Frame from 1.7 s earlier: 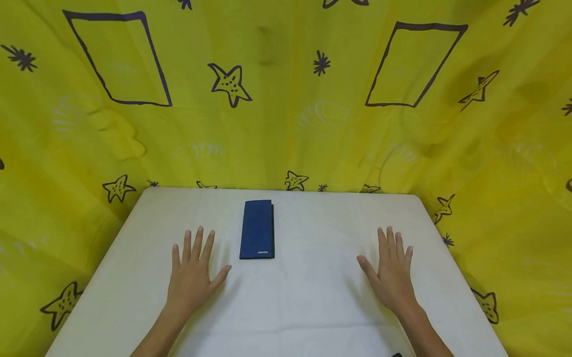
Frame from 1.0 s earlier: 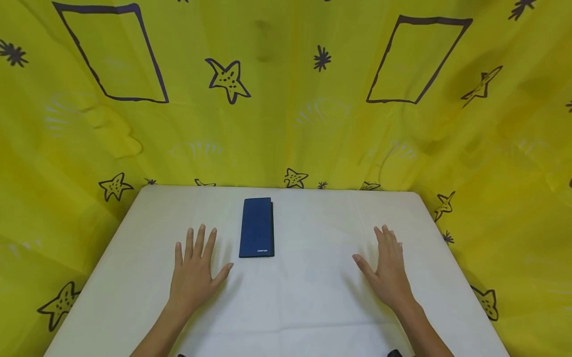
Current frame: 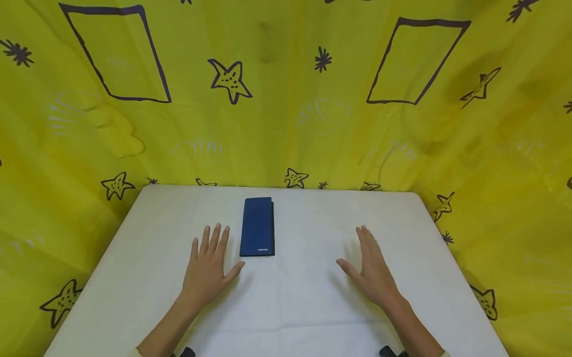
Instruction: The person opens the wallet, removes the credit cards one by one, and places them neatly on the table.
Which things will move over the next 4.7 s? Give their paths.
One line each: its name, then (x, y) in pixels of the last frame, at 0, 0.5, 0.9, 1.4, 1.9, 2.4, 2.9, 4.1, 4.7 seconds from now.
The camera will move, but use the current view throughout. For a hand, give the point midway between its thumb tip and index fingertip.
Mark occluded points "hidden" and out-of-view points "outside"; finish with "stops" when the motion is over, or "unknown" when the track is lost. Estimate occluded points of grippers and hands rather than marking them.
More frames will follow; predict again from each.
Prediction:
blue folding wallet: (258, 227) (258, 227) (258, 227) (258, 227) (259, 226) (258, 226) (257, 225) (243, 227) (243, 228)
left hand: (239, 247) (253, 246) (263, 245) (261, 247) (257, 248) (256, 243) (251, 241) (220, 243) (222, 240)
right hand: (352, 245) (344, 246) (338, 247) (326, 250) (314, 252) (310, 253) (310, 254) stops

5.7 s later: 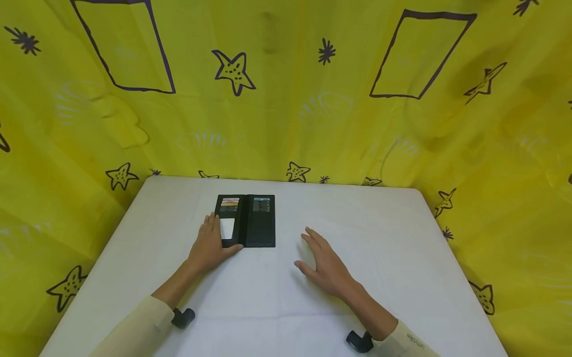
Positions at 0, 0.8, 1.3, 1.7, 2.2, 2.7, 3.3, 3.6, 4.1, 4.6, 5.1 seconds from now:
right hand: (303, 249) (299, 236) (296, 230) (294, 226) (291, 223) (292, 219) (286, 213) (280, 212) (279, 211) stops

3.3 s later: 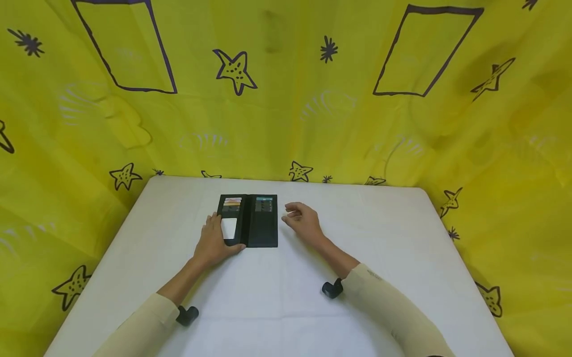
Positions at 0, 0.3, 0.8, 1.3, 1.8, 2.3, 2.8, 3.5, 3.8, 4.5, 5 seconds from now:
right hand: (288, 213) (283, 212) (282, 211) (279, 211) stops

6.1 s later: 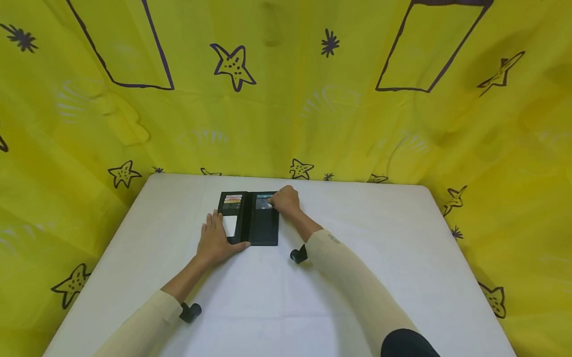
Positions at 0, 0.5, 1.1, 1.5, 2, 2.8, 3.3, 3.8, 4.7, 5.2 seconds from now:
dark credit card: (265, 204) (264, 204) (264, 203) (264, 202) (265, 201) (271, 193) (282, 196) (290, 202) stops
right hand: (276, 203) (274, 205) (274, 199) (275, 200) (275, 195) (283, 183) (294, 185) (299, 191) (301, 194) (297, 197)

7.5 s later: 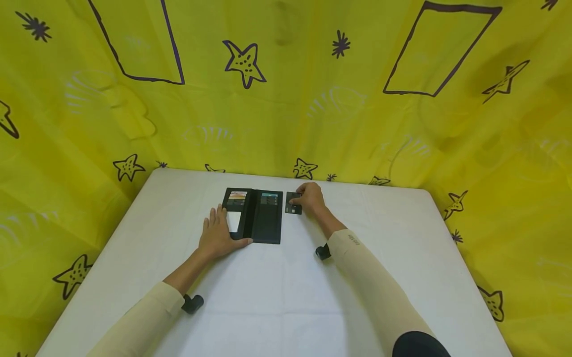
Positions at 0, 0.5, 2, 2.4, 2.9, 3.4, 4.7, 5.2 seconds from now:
right hand: (298, 197) (297, 198) (284, 203) (283, 204) (282, 203) (282, 198) (278, 195) (280, 191)

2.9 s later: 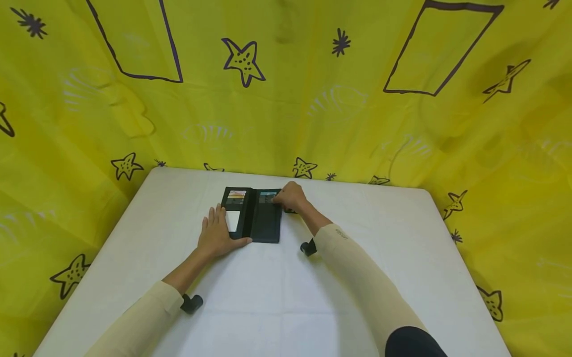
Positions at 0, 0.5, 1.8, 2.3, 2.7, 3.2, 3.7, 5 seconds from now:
dark credit card: (267, 200) (268, 199) (268, 197) (269, 195) (270, 193) (277, 189) (292, 192) (310, 202)
right hand: (281, 203) (281, 198) (277, 195) (279, 190) (281, 187) (290, 179) (303, 180) (320, 190)

